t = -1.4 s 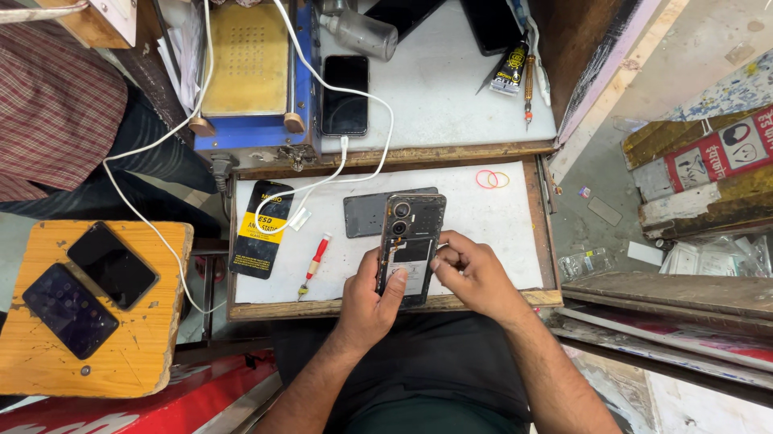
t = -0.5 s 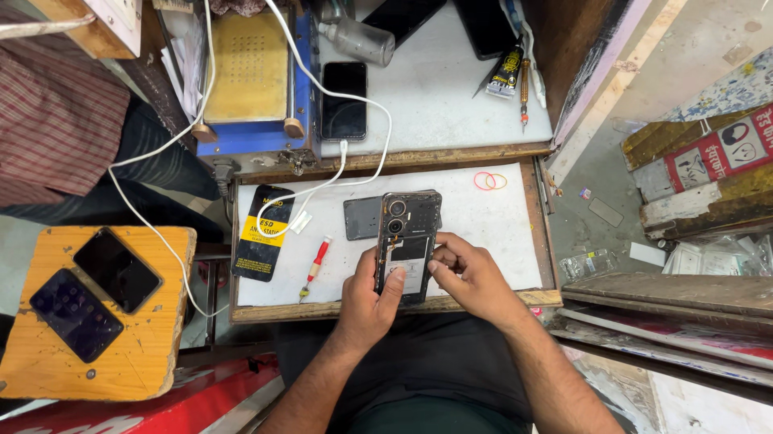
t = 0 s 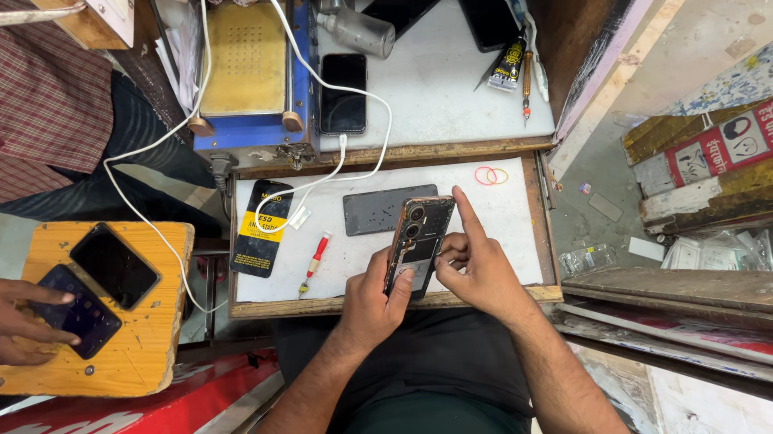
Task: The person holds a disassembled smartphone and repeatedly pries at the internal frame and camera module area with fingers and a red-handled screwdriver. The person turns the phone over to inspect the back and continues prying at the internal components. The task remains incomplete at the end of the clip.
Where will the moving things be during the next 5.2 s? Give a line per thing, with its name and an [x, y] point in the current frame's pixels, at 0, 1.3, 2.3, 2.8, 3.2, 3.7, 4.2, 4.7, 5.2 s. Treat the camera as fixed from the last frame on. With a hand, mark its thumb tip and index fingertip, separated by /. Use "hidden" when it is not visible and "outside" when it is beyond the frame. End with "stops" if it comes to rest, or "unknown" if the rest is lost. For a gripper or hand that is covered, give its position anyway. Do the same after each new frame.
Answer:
right hand: [443, 264]/[460, 190] [444, 253]/[458, 196] [439, 252]/[453, 193] [437, 255]/[449, 191] [436, 260]/[448, 196] [439, 264]/[449, 195] [443, 254]/[455, 195] [443, 264]/[460, 196] [439, 265]/[431, 226]

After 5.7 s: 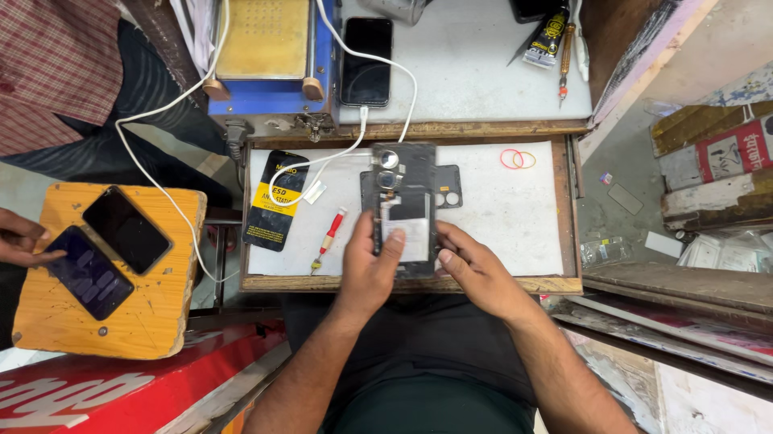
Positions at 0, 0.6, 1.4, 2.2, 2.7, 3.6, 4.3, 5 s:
disassembled black smartphone with exposed battery: [405, 211] [461, 207] [458, 217] [450, 224] [453, 224] [469, 212] [463, 216] [463, 217]
left hand: [400, 233]/[401, 215] [407, 246]/[411, 231] [413, 249]/[404, 229] [408, 241]/[403, 233] [416, 249]/[404, 231] [415, 245]/[415, 224] [401, 228]/[410, 220] [391, 216]/[401, 225]
right hand: [438, 257]/[429, 227] [449, 227]/[441, 203] [441, 241]/[437, 225] [437, 245]/[432, 232] [437, 244]/[430, 230] [451, 231]/[442, 212] [436, 234]/[431, 223] [435, 239]/[428, 225]

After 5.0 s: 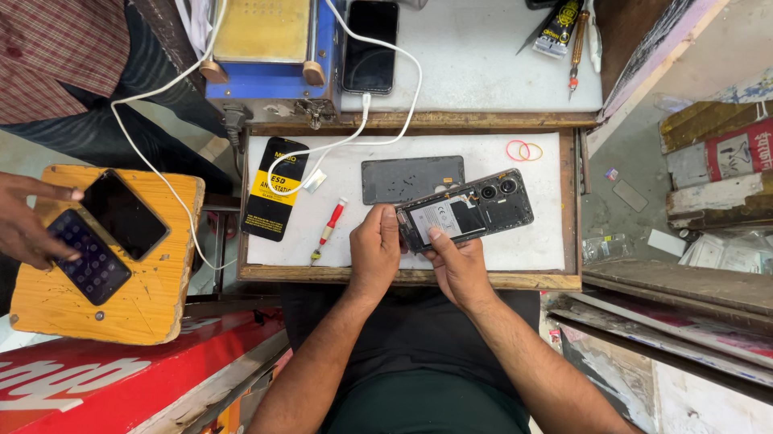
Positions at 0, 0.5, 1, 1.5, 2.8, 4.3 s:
disassembled black smartphone with exposed battery: [465, 211] [465, 212] [466, 209] [465, 211] [451, 222] [446, 217]
left hand: [392, 208]/[402, 217] [396, 209]/[401, 210] [403, 225]/[406, 205] [401, 228]/[404, 207] [389, 222]/[383, 216] [410, 221]/[392, 241]
right hand: [436, 232]/[430, 218] [434, 231]/[429, 218] [438, 228]/[432, 215] [438, 231]/[430, 218] [424, 243]/[421, 232] [444, 232]/[440, 213]

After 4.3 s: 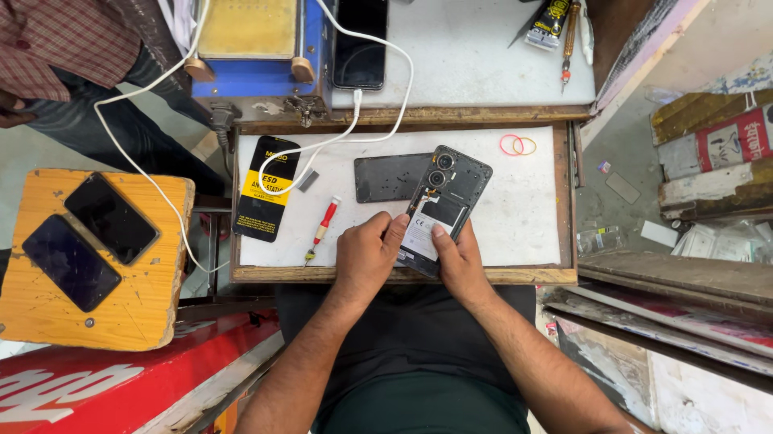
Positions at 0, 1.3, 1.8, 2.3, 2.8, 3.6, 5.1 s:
left hand: [405, 218]/[387, 238] [411, 215]/[396, 232] [395, 240]/[402, 222] [396, 240]/[398, 225] [400, 234]/[402, 231] [402, 236]/[398, 214] [405, 215]/[393, 232]

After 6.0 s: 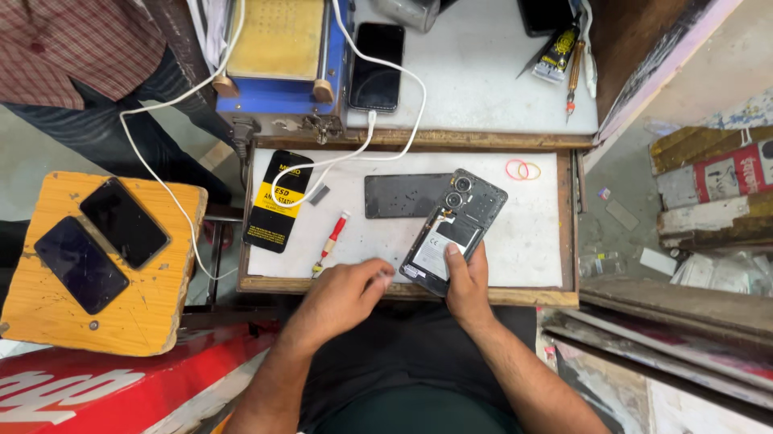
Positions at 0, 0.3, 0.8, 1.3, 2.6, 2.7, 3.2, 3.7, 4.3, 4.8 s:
disassembled black smartphone with exposed battery: [453, 233] [453, 235] [451, 237] [450, 233] [463, 230] [462, 231] [463, 233] [468, 237] [470, 232] [469, 231]
left hand: [388, 278]/[390, 271] [406, 258]/[403, 260] [399, 265]/[394, 262] [396, 262]/[389, 266] [397, 254]/[403, 243] [403, 259]/[405, 249] [406, 258]/[407, 247] [408, 253]/[411, 245] [403, 249]/[409, 241] [402, 250]/[404, 236]
right hand: [453, 248]/[452, 226] [449, 251]/[448, 234] [443, 254]/[445, 240] [443, 250]/[446, 237] [452, 249]/[457, 235] stops

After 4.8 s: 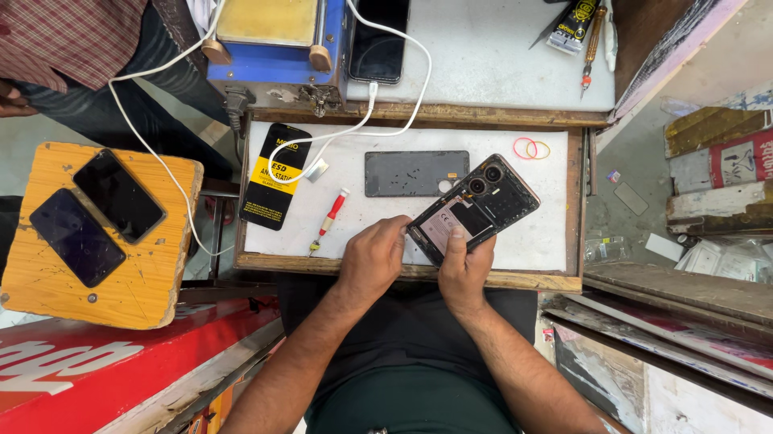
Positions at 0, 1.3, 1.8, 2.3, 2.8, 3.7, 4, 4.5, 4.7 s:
disassembled black smartphone with exposed battery: [472, 212] [454, 230] [433, 249] [439, 258] [465, 218] [441, 229] [475, 201] stops
left hand: [403, 230]/[405, 216] [409, 237]/[405, 232] [398, 233]/[398, 227] [393, 234]/[387, 238] [400, 234]/[397, 226] [404, 239]/[395, 242] [418, 311]/[406, 310] [412, 246]/[411, 247] [411, 235]/[413, 224]
right hand: [458, 231]/[461, 215] [437, 243]/[434, 233] [420, 249]/[421, 234] [424, 255]/[420, 237] [450, 236]/[447, 221] [428, 240]/[428, 227] [469, 216]/[469, 198] [475, 211]/[471, 190] [469, 213]/[464, 194]

